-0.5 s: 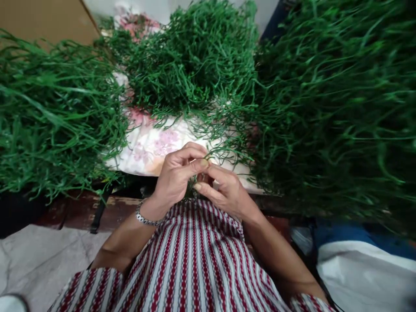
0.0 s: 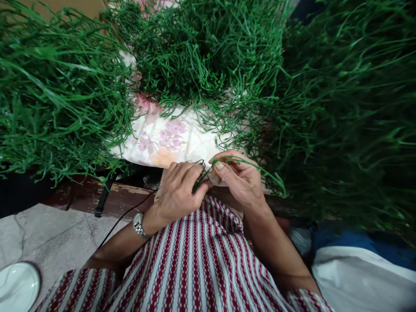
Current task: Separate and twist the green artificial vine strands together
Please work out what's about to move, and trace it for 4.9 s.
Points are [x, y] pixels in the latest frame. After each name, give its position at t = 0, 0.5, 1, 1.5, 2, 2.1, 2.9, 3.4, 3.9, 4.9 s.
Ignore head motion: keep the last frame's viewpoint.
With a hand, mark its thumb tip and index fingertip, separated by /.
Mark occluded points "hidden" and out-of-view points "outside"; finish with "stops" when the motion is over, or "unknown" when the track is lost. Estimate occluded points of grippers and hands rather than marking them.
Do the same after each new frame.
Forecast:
branched green artificial vine strand: [218, 162] [192, 163] [197, 175] [196, 179] [199, 181] [199, 183] [200, 192] [206, 184] [203, 186] [199, 177]
left hand: [203, 183]/[206, 174] [192, 174]/[193, 176] [196, 180]/[194, 186] [192, 182]/[195, 188] [194, 182]/[197, 189] [195, 186]/[194, 195] [195, 200]/[184, 211] [202, 188]/[203, 192] [192, 185]/[194, 191] [199, 177]/[199, 185]
right hand: [215, 163]/[213, 163] [192, 180]/[190, 171] [199, 184]/[198, 181] [205, 184]/[199, 178] [199, 189]/[198, 183] [199, 192]/[198, 187] [204, 202]/[211, 213] [207, 185]/[206, 188] [201, 189]/[199, 192] [192, 189]/[193, 187]

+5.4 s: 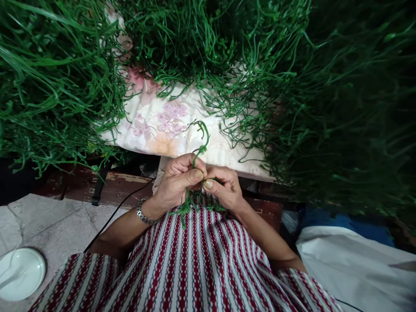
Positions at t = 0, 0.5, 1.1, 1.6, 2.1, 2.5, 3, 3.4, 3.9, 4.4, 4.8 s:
branched green artificial vine strand: [195, 172] [199, 172] [199, 177] [204, 169] [202, 182] [188, 164] [201, 162] [197, 164] [197, 164] [198, 172] [199, 164]
small wad of green vine bits: hidden hidden hidden hidden hidden [222, 174] [211, 172] [214, 175] [211, 176] [220, 185] [247, 170]
left hand: [206, 170]/[202, 173] [207, 175]/[205, 175] [203, 179]/[190, 187] [207, 169]/[194, 179] [203, 186]/[189, 192] [199, 163]/[202, 169] [205, 160]/[219, 152] [205, 168]/[205, 166] [204, 167]/[207, 164] [206, 170]/[206, 178] [206, 153]/[206, 159]
right hand: [205, 183]/[206, 190] [203, 183]/[207, 189] [208, 186]/[210, 190] [200, 177]/[208, 183] [210, 201]/[214, 204] [220, 169]/[216, 173] [196, 178]/[204, 176] [202, 177]/[208, 178] [200, 176]/[205, 178] [208, 190]/[203, 192] [231, 171]/[230, 179]

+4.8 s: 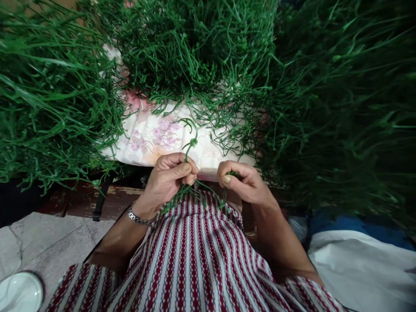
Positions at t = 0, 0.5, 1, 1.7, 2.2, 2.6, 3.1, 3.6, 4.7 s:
branched green artificial vine strand: [187, 173] [200, 164] [200, 166] [197, 159] [200, 163] [199, 180] [189, 161] [202, 175] [199, 174]
small wad of green vine bits: [233, 176] [216, 176] [216, 174] [213, 175] [207, 183] [215, 190] [233, 172] [223, 175] [218, 173]
left hand: [192, 163]/[194, 168] [209, 154]/[211, 156] [208, 161]/[210, 161] [204, 154]/[205, 164] [206, 162]/[202, 176] [205, 168]/[202, 181] [196, 156]/[200, 163] [205, 162]/[209, 155] [202, 178]/[197, 180]
right hand: [218, 178]/[220, 186] [219, 160]/[208, 167] [207, 171]/[208, 171] [203, 174]/[200, 176] [197, 184]/[197, 185] [204, 194]/[205, 203] [222, 169]/[217, 176] [207, 174]/[207, 178] [204, 178]/[202, 177]

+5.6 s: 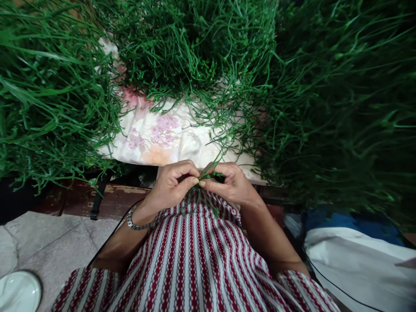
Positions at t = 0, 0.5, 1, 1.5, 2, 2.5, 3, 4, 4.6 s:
branched green artificial vine strand: [201, 176] [199, 177] [199, 182] [191, 175] [198, 162] [192, 168] [190, 167] [187, 163] [187, 168]
small wad of green vine bits: [218, 178] [212, 180] [209, 188] [222, 177] [211, 173] [209, 177] [208, 174] [211, 176] [207, 181]
left hand: [200, 178]/[197, 184] [200, 179]/[194, 183] [200, 185]/[186, 193] [200, 175]/[186, 182] [201, 164]/[195, 173] [198, 162]/[192, 171] [198, 163]/[192, 175] [196, 167]/[191, 177] [191, 161]/[186, 174]
right hand: [200, 181]/[201, 182] [203, 180]/[204, 182] [199, 190]/[207, 194] [210, 180]/[211, 186] [198, 173]/[202, 178] [197, 178]/[200, 183] [195, 175]/[197, 179] [195, 174]/[195, 173] [194, 182]/[195, 185]

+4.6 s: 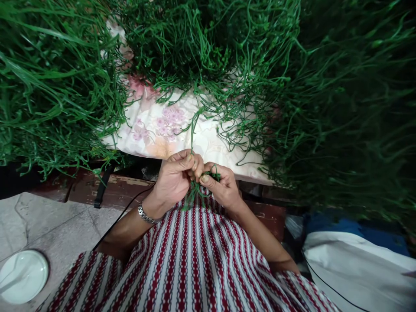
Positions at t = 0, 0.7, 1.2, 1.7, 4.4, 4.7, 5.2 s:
branched green artificial vine strand: [193, 163] [187, 158] [185, 145] [182, 141] hidden hidden hidden
small wad of green vine bits: [213, 177] [213, 174] [203, 169] [202, 173] hidden hidden hidden
left hand: [198, 156]/[191, 168] [188, 144]/[181, 161] [188, 146]/[187, 162] [188, 144]/[188, 160] [230, 127]/[228, 132] [230, 147]/[230, 148] [216, 125]/[226, 117]
right hand: [199, 177]/[200, 181] [205, 172]/[201, 177] [193, 168]/[195, 162] [192, 172]/[192, 174] unknown

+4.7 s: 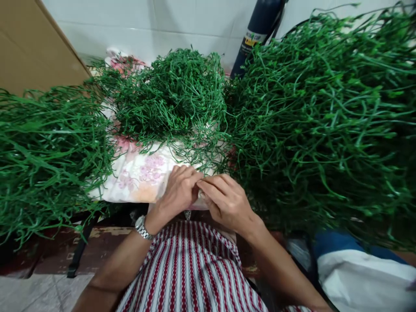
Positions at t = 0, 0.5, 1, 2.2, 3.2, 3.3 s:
loose sprig of green artificial vine: [203, 156] [203, 156] [191, 163] [189, 164] [150, 177] [144, 180]
left hand: [199, 182]/[200, 183] [185, 167]/[192, 159] [160, 166]/[163, 166] [162, 189]/[168, 176] unknown
right hand: [206, 193]/[200, 188] [207, 189]/[202, 184] [193, 199]/[184, 197] [174, 178]/[173, 177] [202, 168]/[197, 161] [201, 173]/[194, 169]

